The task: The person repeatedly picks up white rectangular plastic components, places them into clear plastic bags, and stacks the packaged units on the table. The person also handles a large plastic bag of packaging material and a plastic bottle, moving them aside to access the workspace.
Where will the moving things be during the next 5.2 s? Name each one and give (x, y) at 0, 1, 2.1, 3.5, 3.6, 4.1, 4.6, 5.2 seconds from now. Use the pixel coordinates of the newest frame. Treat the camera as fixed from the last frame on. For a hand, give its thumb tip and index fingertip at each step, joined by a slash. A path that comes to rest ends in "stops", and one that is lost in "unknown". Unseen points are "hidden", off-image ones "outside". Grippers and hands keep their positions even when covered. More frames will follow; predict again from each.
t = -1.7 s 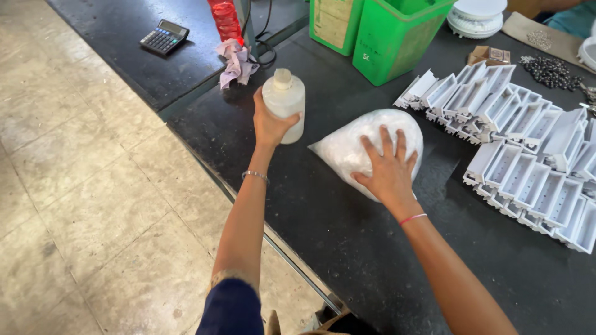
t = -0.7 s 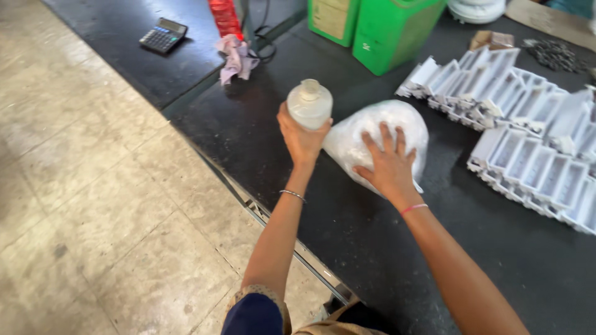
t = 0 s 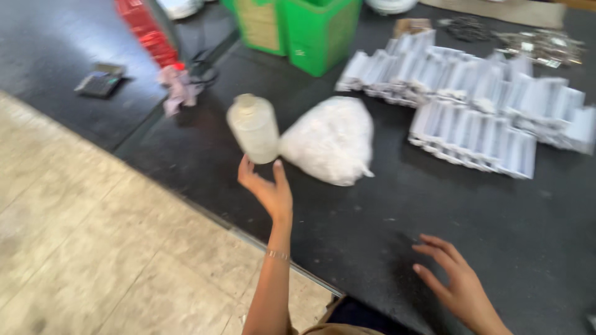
white rectangular plastic component: hidden outside (499, 211) (505, 235) (512, 237) (512, 232) (514, 229) (536, 237)
white rectangular plastic component: hidden outside (482, 205) (481, 228) (489, 231) (493, 227) (462, 221) (446, 214)
small clear plastic bag: hidden outside (493, 204) (492, 231) (499, 233) (499, 222) (470, 209) (461, 207)
left hand: (281, 161)/(246, 155) (462, 190)/(460, 171) (492, 183)/(487, 184) (481, 194)/(496, 208) (499, 205)/(504, 209) (516, 217)/(505, 208) (470, 196)/(465, 194) (457, 188)/(453, 187)
right hand: (412, 267)/(413, 246) outside (515, 190)/(508, 191) (537, 215)/(502, 212) (541, 215)/(505, 211) (535, 219)/(541, 216) (546, 229)/(553, 225) (569, 233)/(582, 229)

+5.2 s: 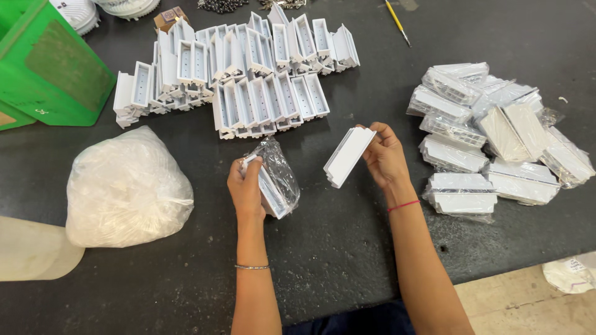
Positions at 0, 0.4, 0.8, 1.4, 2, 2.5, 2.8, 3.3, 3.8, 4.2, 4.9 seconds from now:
white rectangular plastic component: (349, 156) (356, 165) (350, 174) (354, 159) (311, 90) (313, 88) stops
white rectangular plastic component: (268, 189) (271, 182) (254, 181) (240, 164) (251, 168) (254, 168) (266, 168) (291, 170) (328, 144) (337, 139) (300, 158)
small clear plastic bag: (277, 173) (278, 168) (260, 165) (251, 154) (265, 162) (268, 161) (281, 161) (301, 164) (288, 169) (291, 171) (288, 188)
left hand: (259, 159)/(257, 158) (242, 156)/(255, 157) (219, 172)/(245, 159) (225, 165)/(233, 153) (229, 162)/(244, 153) (231, 161)/(244, 151) (243, 159)/(256, 149) (270, 154)/(282, 146) (261, 160)/(272, 158) (272, 162)/(272, 157) (286, 155)/(293, 153)
right hand: (366, 137)/(370, 128) (356, 140)/(355, 131) (369, 136)/(367, 132) (356, 171)/(361, 175) (300, 102)/(303, 103) (296, 102)/(301, 104) (311, 114)/(311, 111) (314, 151)/(312, 145) (345, 138)/(338, 135) (356, 132)/(351, 131) (325, 161)/(313, 160)

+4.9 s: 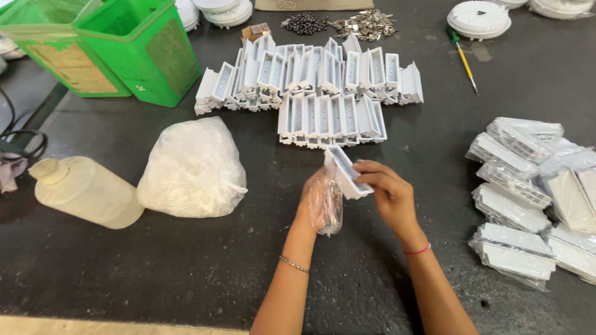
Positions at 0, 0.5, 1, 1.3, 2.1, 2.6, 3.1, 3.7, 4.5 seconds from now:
white rectangular plastic component: (347, 172) (334, 170) (347, 157) (384, 127) (358, 114) (359, 116) (363, 116) (355, 116) (348, 111)
small clear plastic bag: (326, 200) (322, 200) (324, 186) (314, 182) (309, 178) (309, 180) (310, 179) (312, 180) (316, 186)
left hand: (332, 168)/(339, 168) (320, 165)/(319, 167) (309, 165)/(310, 161) (294, 166)/(295, 161) (286, 161)/(287, 157) (286, 161)/(288, 157) (286, 160)/(288, 156) (289, 160)/(291, 157) (292, 154)/(297, 157)
right hand: (372, 181)/(360, 177) (364, 176)/(354, 174) (365, 175)/(358, 171) (391, 143)/(390, 141) (371, 121)/(370, 122) (370, 125)/(370, 123) (375, 121)/(373, 123) (366, 119)/(363, 121) (355, 120)/(356, 121)

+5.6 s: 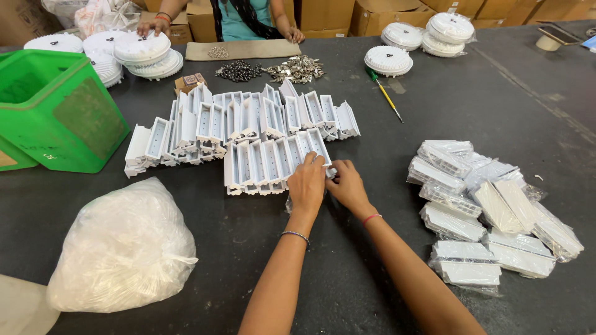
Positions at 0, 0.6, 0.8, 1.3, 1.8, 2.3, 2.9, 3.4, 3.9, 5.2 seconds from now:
white rectangular plastic component: (304, 148) (304, 148) (304, 148) (304, 148) (304, 148) (316, 149) (317, 151) (322, 167) stops
white rectangular plastic component: (319, 147) (318, 147) (319, 148) (325, 149) (332, 150) (333, 149) (337, 157) (332, 153) (332, 152) (352, 157)
small clear plastic bag: (290, 205) (290, 205) (290, 205) (290, 205) (290, 205) (290, 205) (290, 205) (290, 205) (320, 244) (337, 236)
left hand: (324, 167)/(321, 163) (324, 167)/(321, 162) (325, 167)/(322, 163) (330, 171)/(329, 167) (339, 172)/(339, 167) (325, 175)/(326, 157) (324, 183)/(326, 162) (314, 197)/(305, 182) (302, 227)/(297, 219) (316, 229)/(318, 222)
right hand: (327, 179)/(332, 167) (339, 171)/(341, 172) (335, 171)/(334, 172) (340, 183)/(338, 181) (351, 182)/(351, 173) (341, 168)/(345, 162) (350, 174)/(346, 164) (320, 170)/(326, 166) (343, 168)/(349, 165) (346, 229)/(340, 221)

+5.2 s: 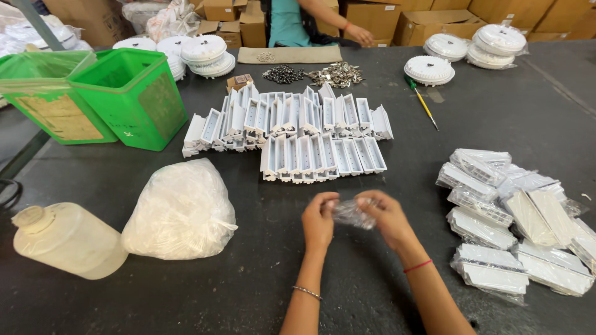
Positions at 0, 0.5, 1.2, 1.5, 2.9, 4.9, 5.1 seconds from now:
large stuffed white plastic bag: (180, 212) (180, 212) (180, 212) (178, 204) (165, 204) hidden hidden
small clear plastic bag: (352, 213) (353, 199) (319, 226) (277, 236) (180, 207) hidden hidden
left hand: (333, 202)/(336, 196) (353, 209)/(348, 200) (175, 221)/(162, 214) (194, 220)/(175, 208) (174, 221)/(166, 218) unknown
right hand: (360, 204)/(356, 199) (359, 210)/(358, 201) (328, 222)/(320, 218) (285, 230)/(282, 226) (194, 205)/(196, 198) (399, 246)/(399, 239) (397, 244)/(397, 238)

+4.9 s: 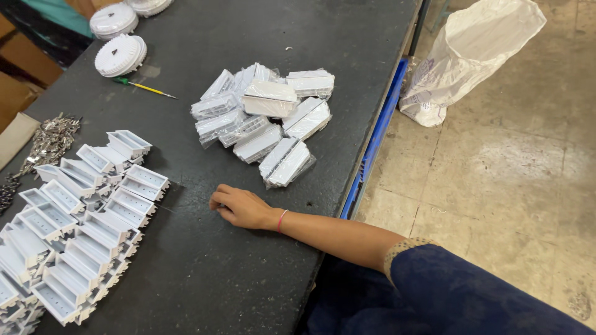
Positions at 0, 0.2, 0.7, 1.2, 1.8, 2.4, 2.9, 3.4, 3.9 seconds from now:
wrapped pair of white components: (270, 99) (270, 99) (270, 99) (268, 95) (219, 122) (171, 236) (192, 227) stops
right hand: (220, 211)/(215, 208) (218, 211)/(214, 208) (228, 167)/(224, 157) (278, 119)/(274, 78) (232, 147)/(231, 109) (171, 224)/(169, 209) (177, 209)/(187, 215) (177, 201)/(181, 215) (182, 196)/(181, 216)

